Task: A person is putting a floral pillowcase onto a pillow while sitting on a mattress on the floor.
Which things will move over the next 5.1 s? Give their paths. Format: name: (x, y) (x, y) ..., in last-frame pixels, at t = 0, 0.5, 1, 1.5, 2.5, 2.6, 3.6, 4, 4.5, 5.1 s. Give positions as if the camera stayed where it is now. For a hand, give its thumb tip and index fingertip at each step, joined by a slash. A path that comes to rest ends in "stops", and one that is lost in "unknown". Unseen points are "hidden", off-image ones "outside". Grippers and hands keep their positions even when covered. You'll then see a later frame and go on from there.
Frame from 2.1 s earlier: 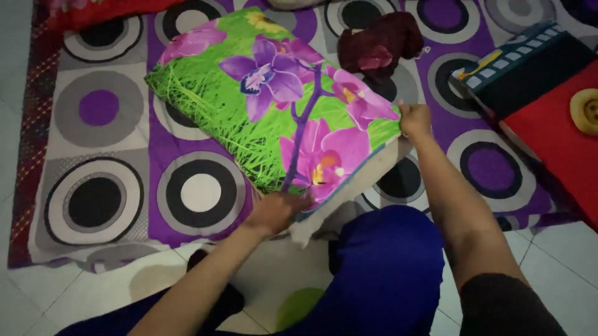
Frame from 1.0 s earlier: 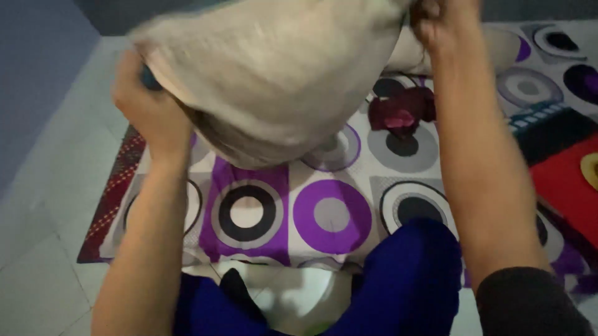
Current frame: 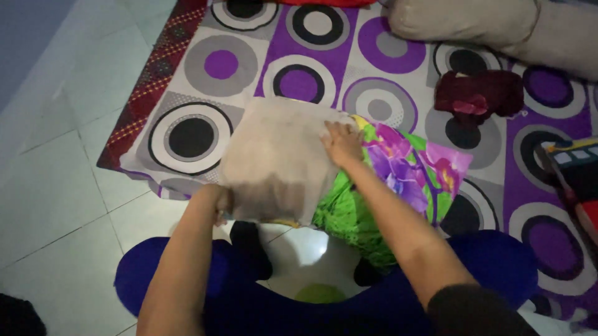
beige pillow: (280, 159) (280, 161) (289, 163) (287, 167) (283, 143) (280, 149) (264, 151) (262, 144) (275, 145) (296, 144)
green floral pillowcase with purple orchids: (388, 187) (396, 184) (393, 183) (389, 185) (405, 152) (403, 157) (391, 155) (386, 147) (394, 149) (408, 148)
left hand: (229, 211)/(222, 217) (237, 127)/(229, 122) (294, 123)/(277, 109) (303, 111)/(301, 107) (283, 112)/(269, 89) (281, 113)/(267, 90) (300, 141)/(306, 133) (274, 114)/(275, 94) (251, 98)/(225, 80) (310, 117)/(296, 84)
right hand: (321, 133)/(325, 121) (310, 154)/(316, 143) (317, 82)/(317, 90) (309, 111)/(319, 113) (340, 83)/(338, 74) (335, 81)/(332, 71) (307, 74)/(307, 73) (302, 74)/(297, 75) (312, 101)/(303, 83) (328, 66)/(328, 57)

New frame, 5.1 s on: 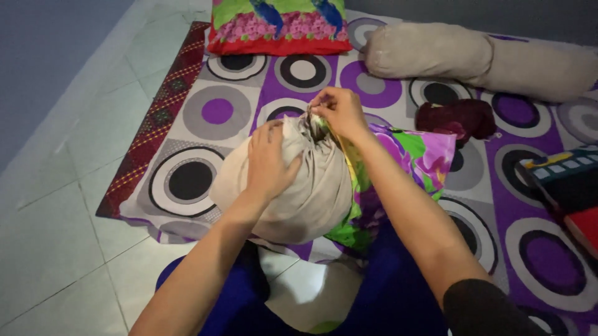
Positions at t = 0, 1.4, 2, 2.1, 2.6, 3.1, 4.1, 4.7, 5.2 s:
beige pillow: (290, 182) (295, 179) (295, 181) (293, 181) (297, 181) (291, 182) (299, 174) (320, 162) (320, 163)
green floral pillowcase with purple orchids: (392, 177) (404, 180) (404, 181) (402, 182) (401, 181) (399, 178) (408, 172) (378, 80) (381, 82)
left hand: (300, 157)/(285, 130) (333, 158)/(329, 140) (321, 148)/(310, 134) (316, 145)/(306, 130) (295, 137)/(295, 124) (294, 131)/(297, 116) (293, 143)/(315, 122) (309, 130)/(309, 116) (305, 130)/(300, 115)
right hand: (313, 112)/(312, 104) (319, 127)/(328, 124) (315, 129)/(315, 122) (316, 135)/(312, 125) (305, 146)/(312, 121) (299, 148)/(305, 132) (321, 150)/(334, 131) (339, 135)/(348, 105) (320, 142)/(325, 145)

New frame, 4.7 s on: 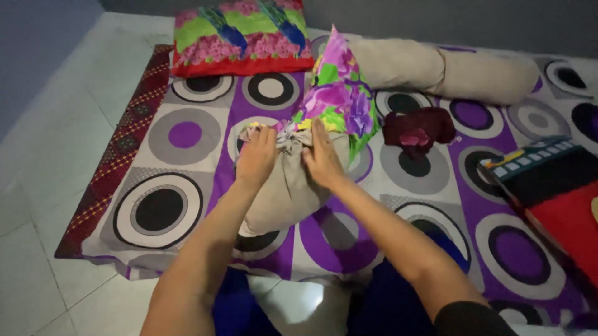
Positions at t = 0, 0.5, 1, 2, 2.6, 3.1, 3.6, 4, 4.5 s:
beige pillow: (288, 182) (287, 183) (294, 185) (311, 183) (310, 190) (302, 185) (292, 177) (284, 182) (280, 185)
green floral pillowcase with purple orchids: (336, 98) (339, 101) (324, 97) (322, 93) (317, 97) (339, 90) (345, 90) (336, 93) (343, 105)
left hand: (275, 151)/(273, 137) (269, 152)/(263, 137) (273, 148)/(269, 138) (266, 146)/(268, 135) (282, 159)/(279, 145) (281, 132)/(282, 137) (294, 143)/(301, 127) (270, 154)/(281, 141) (267, 167)/(267, 133)
right hand: (304, 153)/(310, 124) (286, 162)/(291, 165) (298, 168)/(299, 155) (316, 150)/(317, 136) (284, 148)/(303, 131) (310, 143)/(316, 137) (300, 147)/(305, 128) (293, 154)/(284, 131) (285, 151)/(296, 136)

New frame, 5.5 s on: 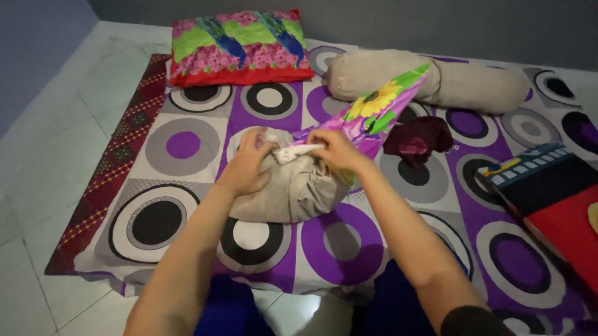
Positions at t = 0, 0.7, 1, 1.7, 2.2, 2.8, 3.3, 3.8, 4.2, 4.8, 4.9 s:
beige pillow: (290, 187) (292, 195) (308, 188) (305, 194) (301, 182) (315, 182) (311, 179) (317, 183) (318, 177) (318, 182) (322, 175)
green floral pillowcase with purple orchids: (369, 117) (364, 116) (338, 95) (335, 110) (336, 96) (332, 93) (336, 88) (325, 95) (312, 88) (358, 95) (358, 90)
left hand: (271, 173)/(277, 149) (281, 166)/(281, 148) (284, 137)/(276, 131) (269, 193)/(288, 149) (277, 159)/(278, 136) (288, 146)/(282, 129) (288, 142)/(285, 131) (278, 145)/(280, 140) (273, 136)/(267, 128) (286, 141)/(292, 129) (285, 138)/(293, 130)
right hand: (309, 158)/(309, 149) (306, 148)/(308, 156) (304, 164)/(308, 147) (297, 187)/(299, 163) (297, 144)/(308, 153) (302, 139)/(318, 145) (313, 137)/(314, 136) (315, 140)/(305, 131) (337, 130)/(320, 133) (330, 147)/(329, 136) (341, 134)/(338, 131)

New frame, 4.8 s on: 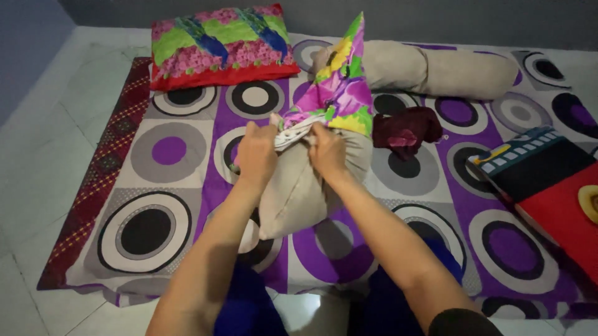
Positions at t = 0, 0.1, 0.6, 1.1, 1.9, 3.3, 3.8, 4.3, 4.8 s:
beige pillow: (304, 182) (307, 176) (296, 169) (301, 171) (306, 197) (317, 167) (325, 167) (326, 163) (347, 162)
green floral pillowcase with purple orchids: (338, 91) (337, 87) (328, 82) (330, 82) (315, 101) (367, 96) (361, 90) (352, 81) (340, 87)
left hand: (268, 143)/(273, 131) (266, 140)/(273, 131) (250, 137)/(254, 126) (268, 128)/(276, 132) (270, 167)/(270, 155) (296, 134)/(303, 113) (303, 130)/(303, 119) (292, 119)/(295, 119) (343, 178)/(320, 120)
right hand: (314, 146)/(312, 135) (323, 132)/(321, 129) (319, 113)/(319, 121) (332, 111)/(331, 115) (286, 201)/(275, 139) (344, 134)/(354, 120) (353, 137)/(358, 117) (345, 113)/(356, 99) (375, 104)/(383, 95)

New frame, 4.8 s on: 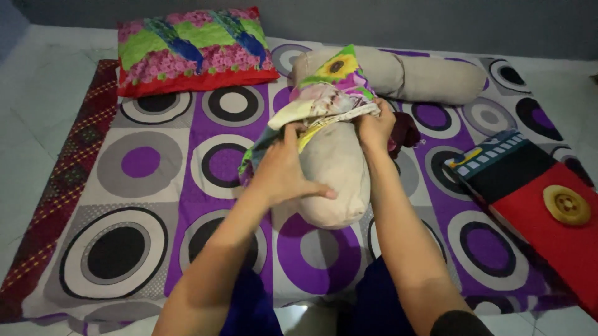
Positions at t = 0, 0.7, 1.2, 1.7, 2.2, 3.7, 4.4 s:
beige pillow: (332, 173) (252, 169) (258, 132) (259, 161) (259, 160) (275, 200) (260, 195)
green floral pillowcase with purple orchids: (322, 96) (259, 98) (230, 80) (227, 127) (233, 83) (235, 99) (219, 106)
left hand: (329, 192)/(303, 132) (212, 136)/(203, 132) (223, 154)/(205, 136) (267, 157)/(266, 146) (160, 118)/(172, 103) (214, 146)/(185, 156) (198, 157)/(199, 125)
right hand: (358, 112)/(365, 103) (266, 166)/(295, 106) (267, 166)/(254, 132) (261, 144)/(273, 129) (251, 148)/(241, 112) (270, 138)/(292, 120) (253, 140)/(259, 109)

